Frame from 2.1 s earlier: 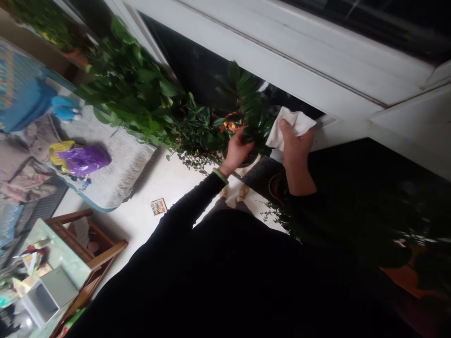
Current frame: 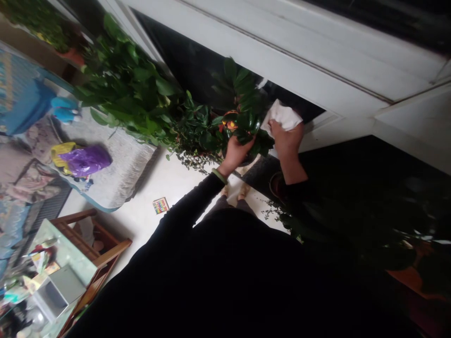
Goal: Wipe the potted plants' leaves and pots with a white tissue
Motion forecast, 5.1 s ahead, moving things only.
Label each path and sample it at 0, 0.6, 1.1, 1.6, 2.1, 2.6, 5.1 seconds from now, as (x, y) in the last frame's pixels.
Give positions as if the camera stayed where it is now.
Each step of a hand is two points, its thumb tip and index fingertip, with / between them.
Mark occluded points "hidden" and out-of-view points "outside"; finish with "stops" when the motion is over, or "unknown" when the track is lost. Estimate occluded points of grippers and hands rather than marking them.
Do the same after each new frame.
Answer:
white tissue: (281, 117) (299, 123) (278, 126) (282, 133) (285, 131) (272, 131) (289, 132)
left hand: (259, 135)/(254, 135) (259, 133)/(252, 135) (258, 132)/(250, 134) (257, 131)/(250, 135) (253, 131)/(249, 132) (256, 132)/(249, 135) (246, 137)/(246, 138)
right hand: (268, 120)/(275, 113) (293, 125)/(299, 119) (265, 126)/(274, 117) (273, 128)/(278, 124) (273, 126)/(278, 122) (266, 127)/(273, 118) (281, 126)/(285, 121)

